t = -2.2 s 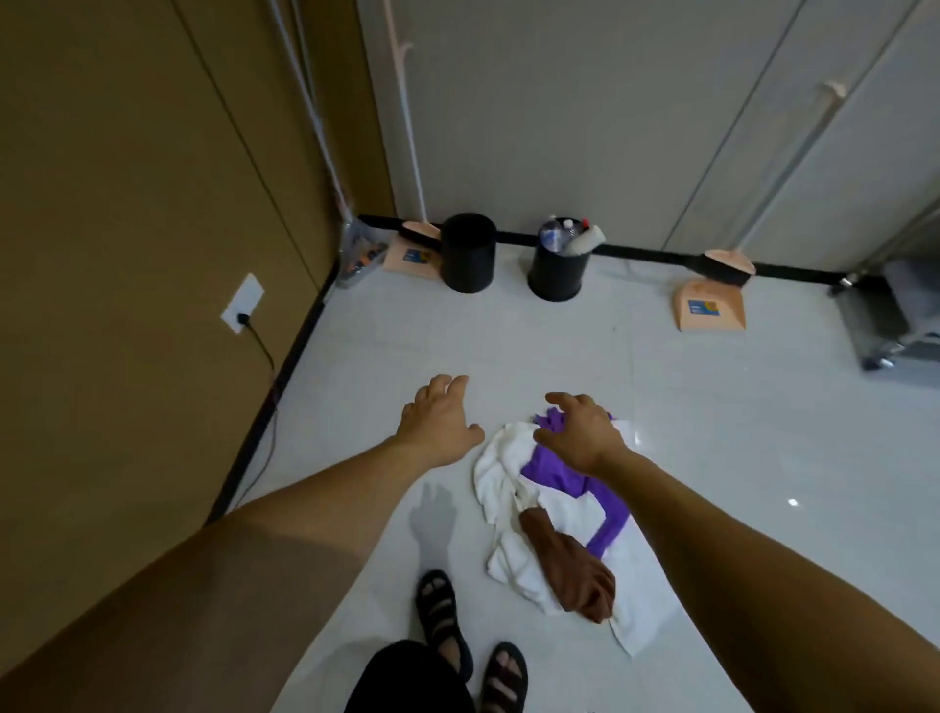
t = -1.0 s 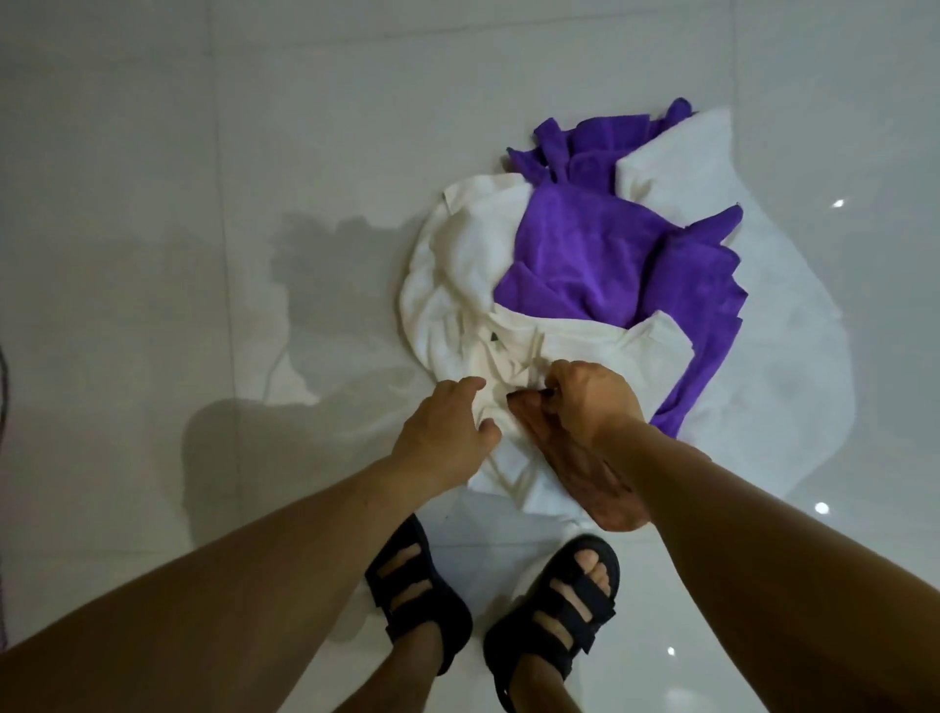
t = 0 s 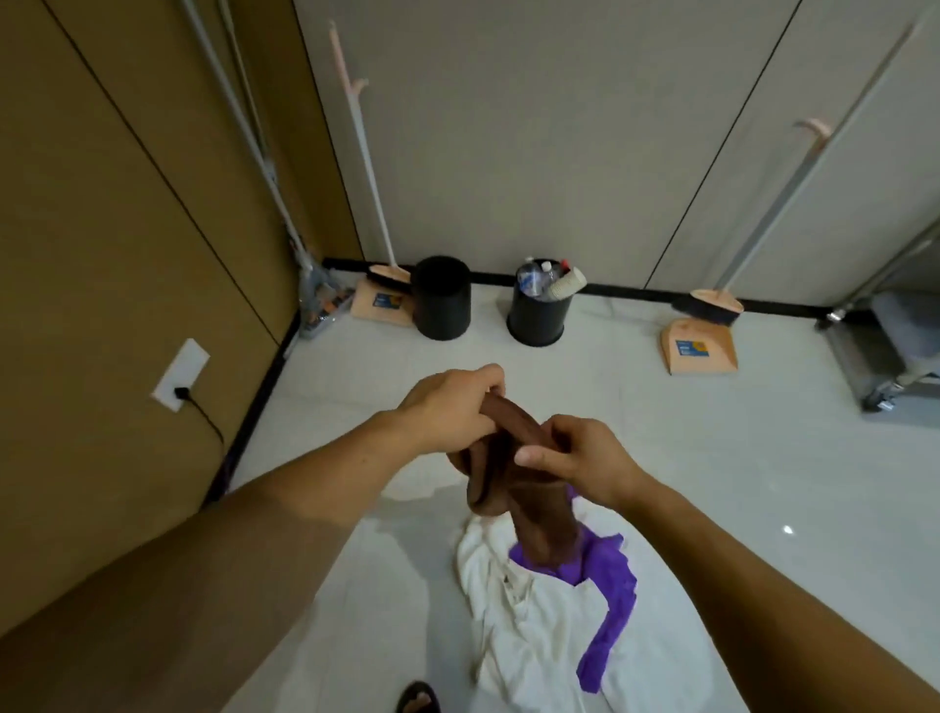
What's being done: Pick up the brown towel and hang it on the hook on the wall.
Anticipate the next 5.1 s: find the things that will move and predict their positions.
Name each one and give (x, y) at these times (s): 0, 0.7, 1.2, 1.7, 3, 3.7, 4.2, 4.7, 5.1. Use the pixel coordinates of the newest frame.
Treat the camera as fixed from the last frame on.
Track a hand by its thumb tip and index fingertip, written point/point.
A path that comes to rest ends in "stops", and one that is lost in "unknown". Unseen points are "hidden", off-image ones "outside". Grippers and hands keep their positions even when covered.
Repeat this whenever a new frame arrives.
brown towel: (523, 478) (294, 591) hidden hidden hidden hidden hidden hidden hidden
left hand: (496, 417)/(502, 401) outside unknown
right hand: (509, 451)/(534, 453) (436, 359)/(462, 348) unknown

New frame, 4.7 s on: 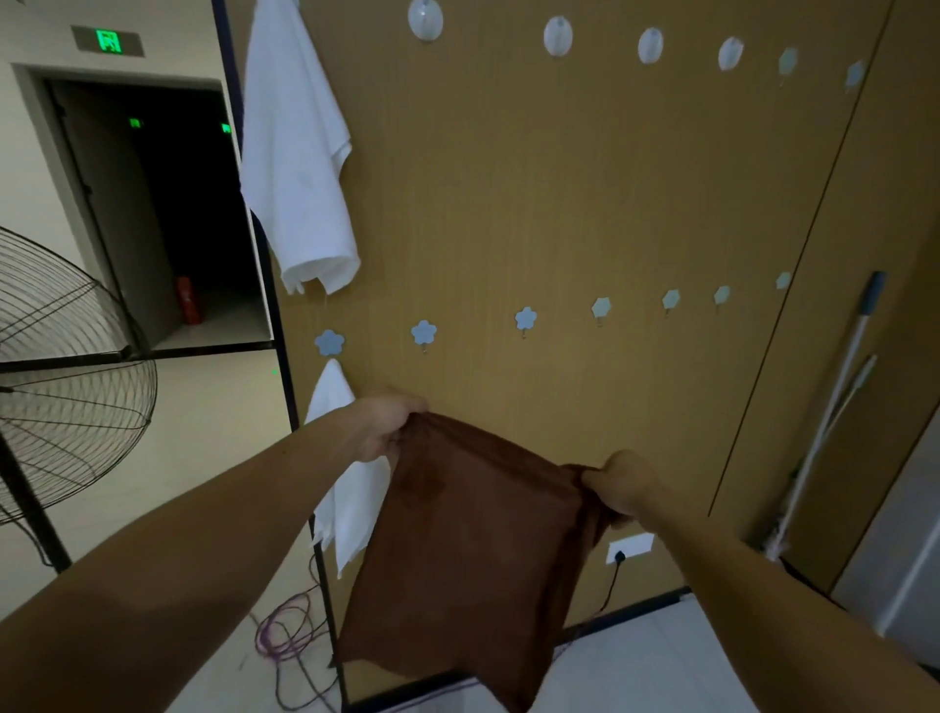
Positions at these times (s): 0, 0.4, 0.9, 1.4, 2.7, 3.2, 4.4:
brown towel: (473, 544) (494, 505) (494, 508) (464, 528) (507, 518) (491, 484) (431, 439)
left hand: (426, 411)/(429, 416) (415, 392)/(415, 396) (394, 374)/(387, 377) (382, 367)/(373, 372) (438, 441)/(421, 446) (430, 383)/(431, 379) (403, 340)/(398, 345)
right hand: (584, 475)/(603, 502) (586, 423)/(563, 442) (635, 426)/(606, 450) (626, 466)/(634, 496) (632, 419)/(646, 422) (587, 390)/(587, 388) (444, 336)/(450, 339)

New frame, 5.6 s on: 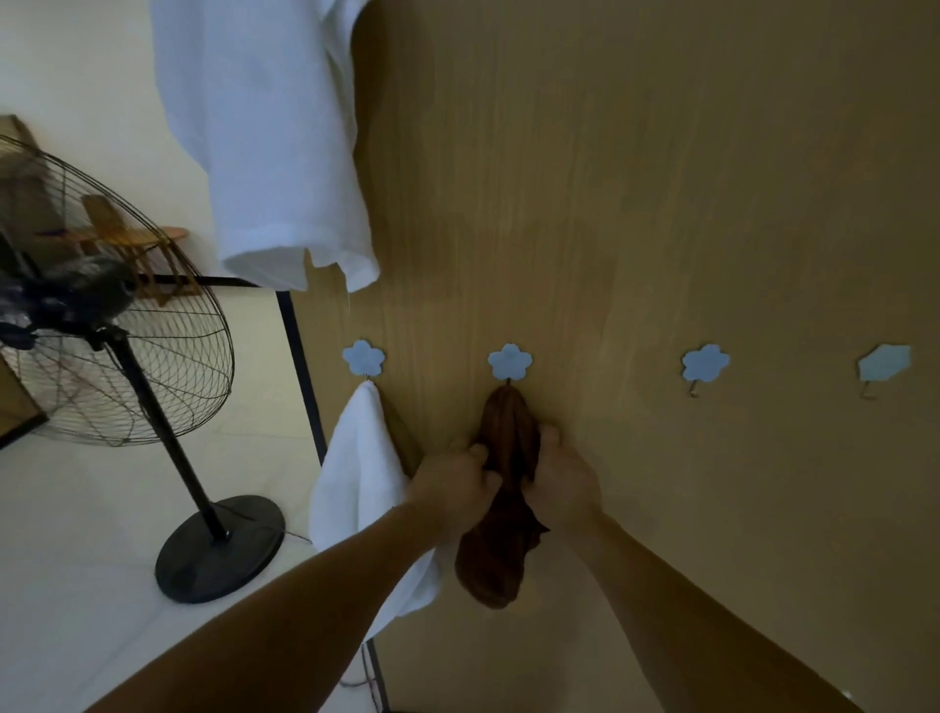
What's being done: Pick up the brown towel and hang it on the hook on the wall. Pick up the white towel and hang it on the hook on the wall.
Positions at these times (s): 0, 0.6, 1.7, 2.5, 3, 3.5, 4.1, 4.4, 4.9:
brown towel: (504, 500) (511, 490) outside stops
left hand: (497, 469)/(488, 465) (502, 492)/(473, 458) (517, 497)/(491, 413) unknown
right hand: (524, 466)/(535, 439) (532, 473)/(547, 440) (558, 546)/(605, 503) unknown

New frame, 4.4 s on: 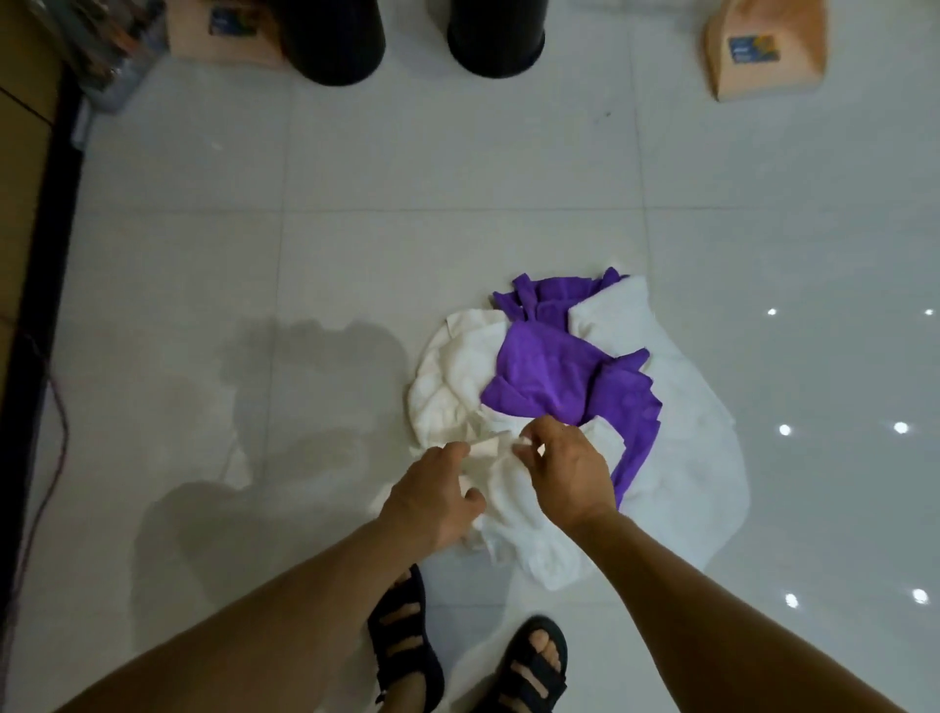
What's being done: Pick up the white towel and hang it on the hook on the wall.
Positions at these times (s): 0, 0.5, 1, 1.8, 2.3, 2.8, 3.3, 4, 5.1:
white towel: (514, 503) (319, 638) hidden hidden hidden hidden hidden hidden hidden
left hand: (481, 487)/(466, 440) (363, 531)/(352, 527) unknown

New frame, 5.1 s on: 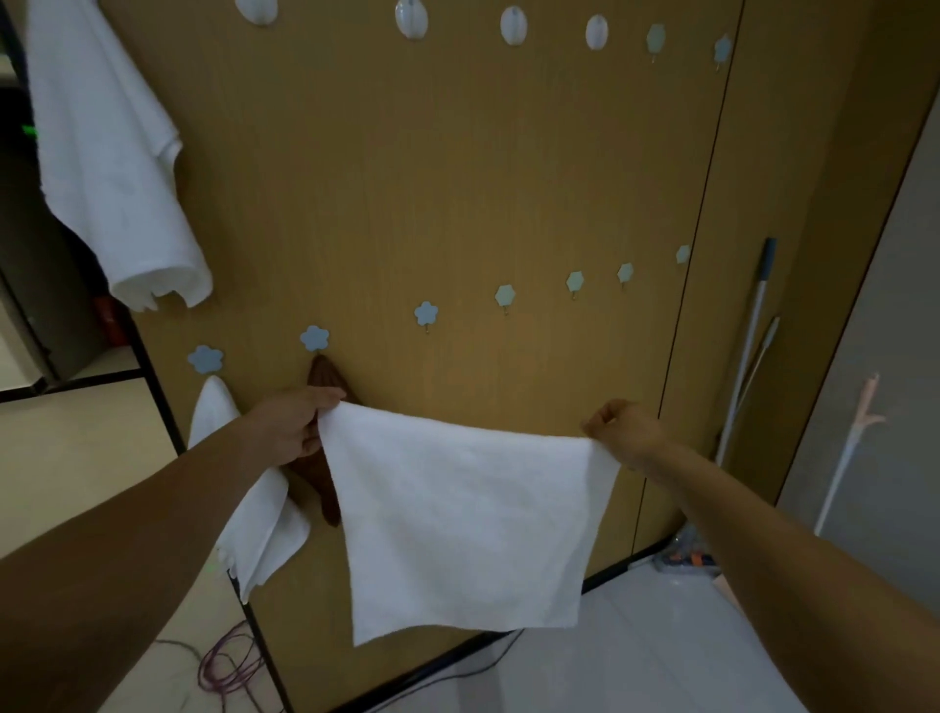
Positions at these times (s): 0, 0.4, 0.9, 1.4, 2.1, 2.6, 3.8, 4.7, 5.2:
white towel: (467, 522) (474, 505) (467, 467) (450, 386) (323, 257) (296, 165) (294, 174) (273, 136) (291, 144)
left hand: (345, 397)/(347, 396) (371, 417)/(366, 418) (371, 349)/(363, 367) (312, 266)/(342, 246) (278, 101)/(281, 139) outside (265, 45)/(261, 38) outside outside
right hand: (580, 420)/(594, 430) (552, 423)/(572, 419) (561, 335)/(574, 331) (452, 304)/(457, 275) (341, 113)/(345, 126) outside (270, 37)/(271, 39) outside (284, 2)/outside

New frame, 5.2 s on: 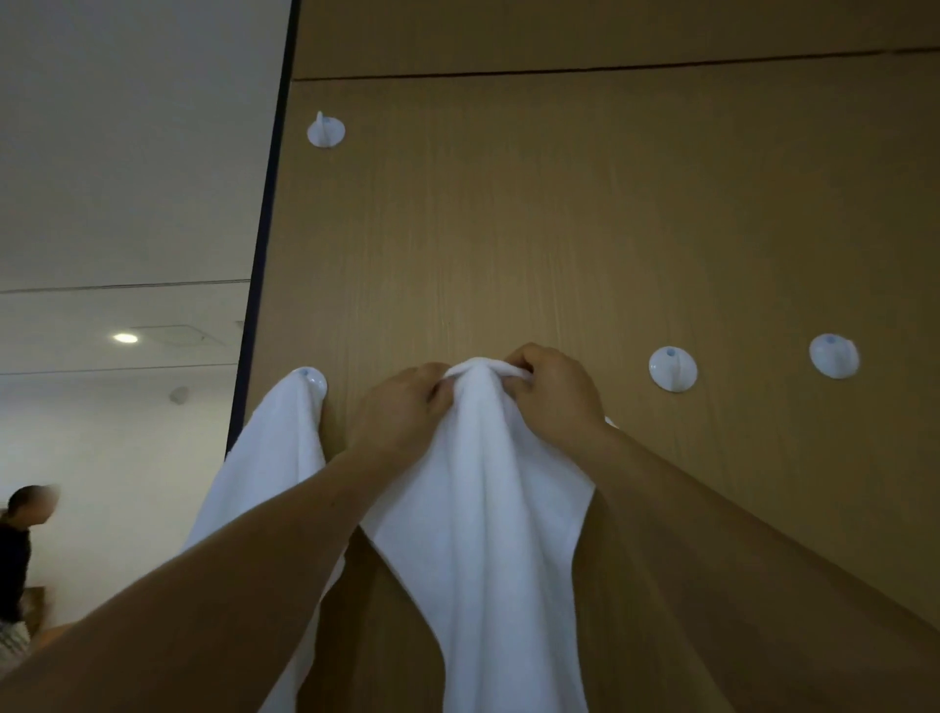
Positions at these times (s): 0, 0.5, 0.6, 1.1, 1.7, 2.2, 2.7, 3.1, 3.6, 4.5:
white towel: (496, 537) (478, 541) (480, 552) (494, 582) (507, 583) (492, 613) (483, 607) (488, 627) hidden hidden
left hand: (448, 376)/(450, 373) (453, 373)/(434, 403) (467, 377)/(443, 416) (475, 422)/(471, 438) (466, 471)/(477, 465) (436, 550)/(446, 573) outside/(427, 691) outside unknown
right hand: (510, 375)/(503, 370) (496, 362)/(503, 367) (496, 375)/(506, 386) (489, 414)/(495, 406) (504, 474)/(496, 455) (499, 540)/(536, 527) outside outside unknown

